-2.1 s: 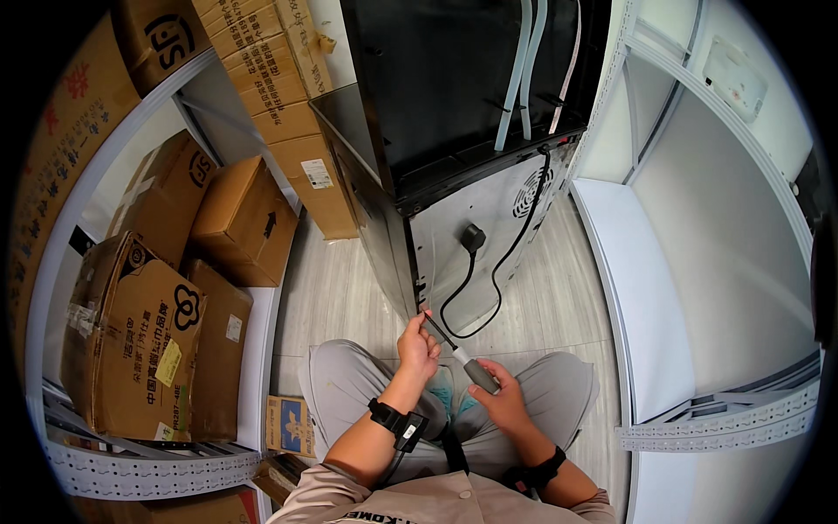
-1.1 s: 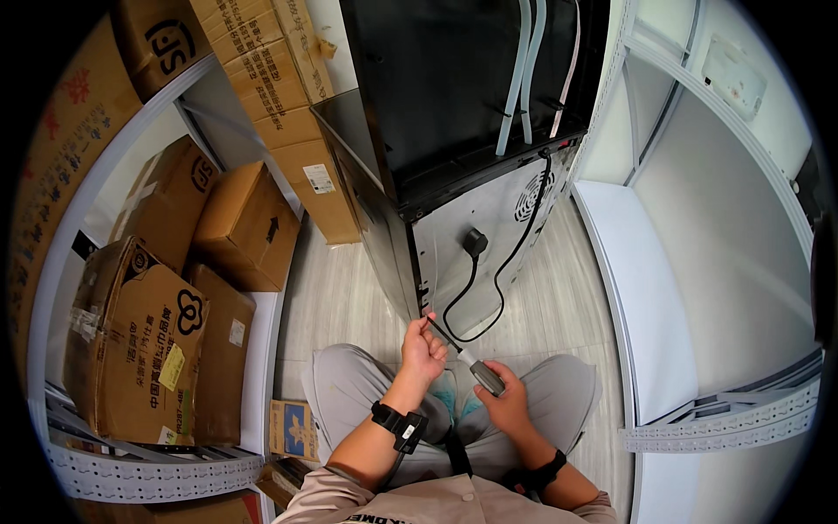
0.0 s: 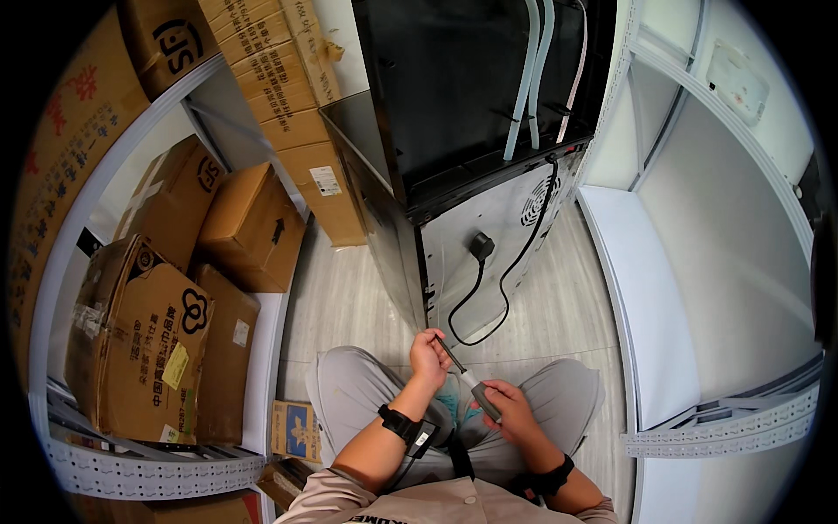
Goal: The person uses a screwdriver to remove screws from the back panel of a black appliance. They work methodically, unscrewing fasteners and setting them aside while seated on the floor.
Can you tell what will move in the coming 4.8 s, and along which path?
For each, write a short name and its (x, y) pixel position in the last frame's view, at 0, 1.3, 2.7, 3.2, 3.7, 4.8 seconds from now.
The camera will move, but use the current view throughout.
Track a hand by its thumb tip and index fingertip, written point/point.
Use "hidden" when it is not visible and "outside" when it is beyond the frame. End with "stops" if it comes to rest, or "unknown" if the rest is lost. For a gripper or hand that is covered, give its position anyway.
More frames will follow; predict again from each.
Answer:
grey-handled screwdriver: (471, 383) (542, 371) (617, 288) (621, 252) (619, 247) (618, 240)
left hand: (430, 331)/(438, 335) (475, 338)/(486, 336) (605, 276)/(608, 287) (605, 237)/(613, 248) (603, 227)/(612, 240) (603, 227)/(609, 239)
right hand: (489, 390)/(478, 386) (549, 395)/(553, 376) (628, 310)/(632, 294) (631, 273)/(636, 257) (631, 259)/(632, 248) (634, 256)/(633, 246)

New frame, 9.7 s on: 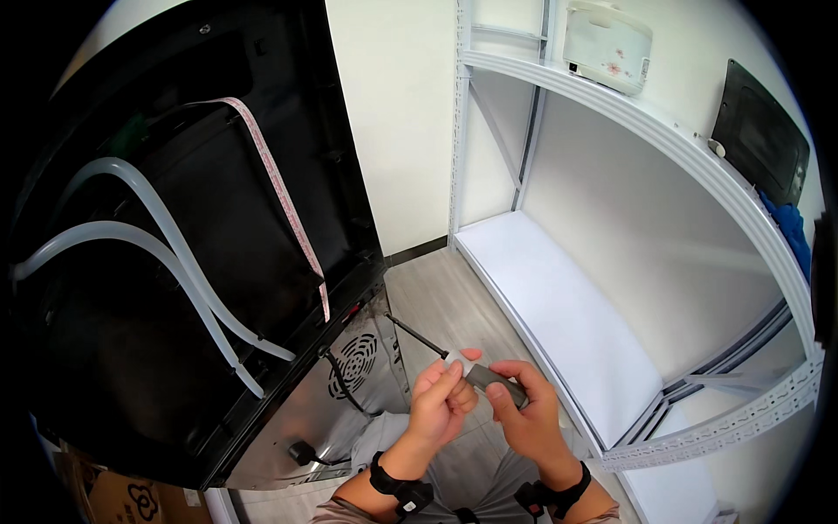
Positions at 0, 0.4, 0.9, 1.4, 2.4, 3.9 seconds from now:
left hand: (450, 359)/(473, 355) (458, 359)/(463, 376) (452, 359)/(468, 364) (448, 362)/(469, 359) (451, 360)/(460, 376) (388, 336)/(404, 327)

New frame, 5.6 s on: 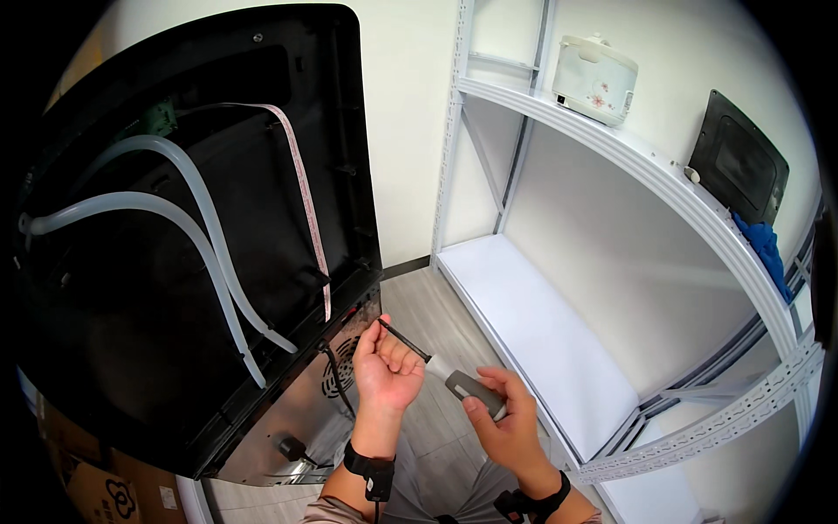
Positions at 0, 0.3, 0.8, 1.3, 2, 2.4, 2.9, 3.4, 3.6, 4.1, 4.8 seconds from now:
grey-handled screwdriver: (445, 372) (446, 372) (446, 372) (445, 374) (448, 374) (451, 376) (454, 372) (452, 375) (464, 381) (494, 411) (463, 396)
left hand: (377, 322)/(382, 323) (377, 322)/(384, 320) (377, 323)/(385, 317) (377, 323)/(386, 316) (379, 323)/(389, 319) (379, 325)/(390, 318) (381, 325)/(389, 319) (381, 326)/(391, 320) (385, 331)/(398, 328) (411, 360)/(421, 374) (388, 375)/(391, 389)
right hand: (468, 401)/(479, 376) (465, 403)/(477, 373) (464, 404)/(478, 372) (464, 406)/(470, 379) (467, 407)/(477, 376) (469, 405)/(478, 380) (472, 406)/(480, 379) (471, 406)/(480, 381) (483, 414)/(493, 389) (513, 434)/(523, 412) (490, 410)/(491, 399)

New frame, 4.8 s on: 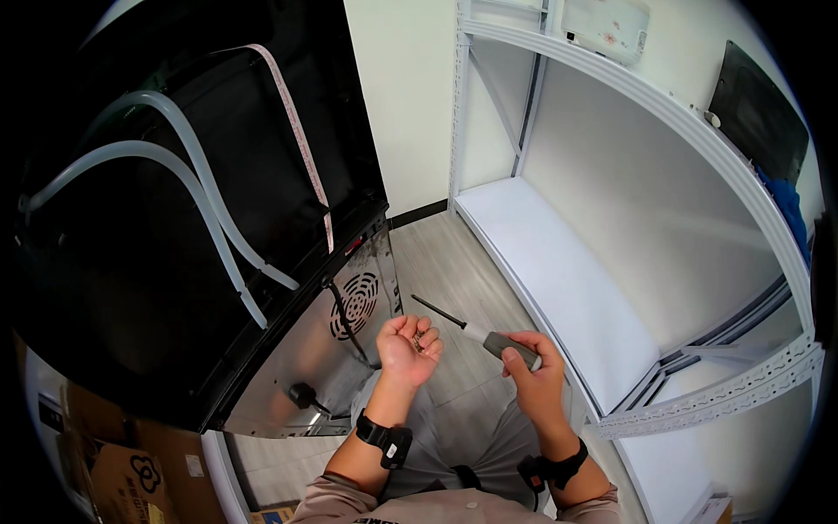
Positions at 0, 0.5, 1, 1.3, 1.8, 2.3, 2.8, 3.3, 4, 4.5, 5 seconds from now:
grey-handled screwdriver: (479, 335) (462, 323) (460, 321) (460, 322) (460, 321) (458, 329) (465, 319) (464, 326) (467, 323) (467, 322) (473, 330)
left hand: (403, 317)/(406, 331) (402, 295)/(417, 297) unknown
right hand: (507, 351)/(509, 339) (489, 337)/(490, 326) (487, 334)/(489, 325) (503, 320)/(477, 335) (481, 346)/(483, 323) (499, 329)/(480, 333) (492, 343)/(498, 312) (501, 327)/(494, 329) (496, 334)/(494, 324) (497, 335)/(495, 324) (502, 348)/(505, 332)

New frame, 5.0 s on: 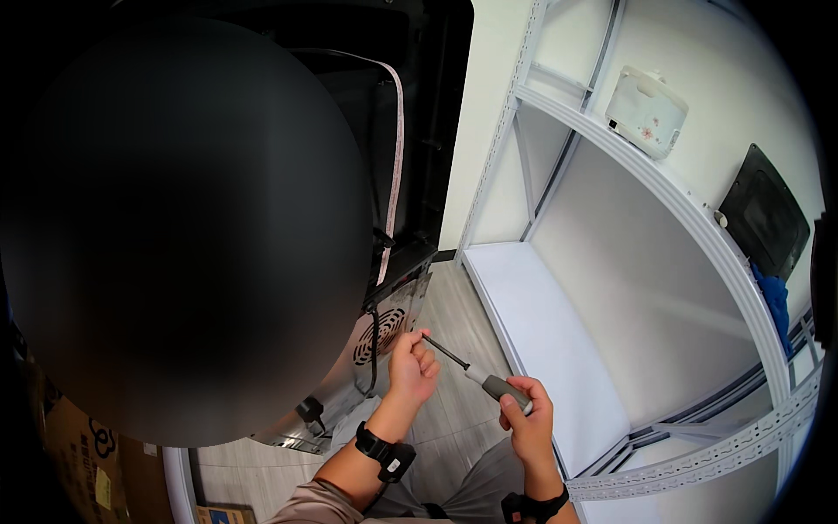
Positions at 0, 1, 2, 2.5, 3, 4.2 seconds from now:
grey-handled screwdriver: (481, 377) (469, 387) (453, 391) stops
left hand: (417, 332)/(425, 334) (409, 360)/(418, 362) (429, 368)/(433, 372) (430, 366)/(432, 374) (428, 366)/(432, 375) (434, 367)/(438, 378)
right hand: (505, 398)/(509, 384) (493, 403)/(491, 396) (476, 404)/(472, 401) (485, 396)/(471, 399) (475, 401)/(463, 403) (469, 407)/(477, 392)

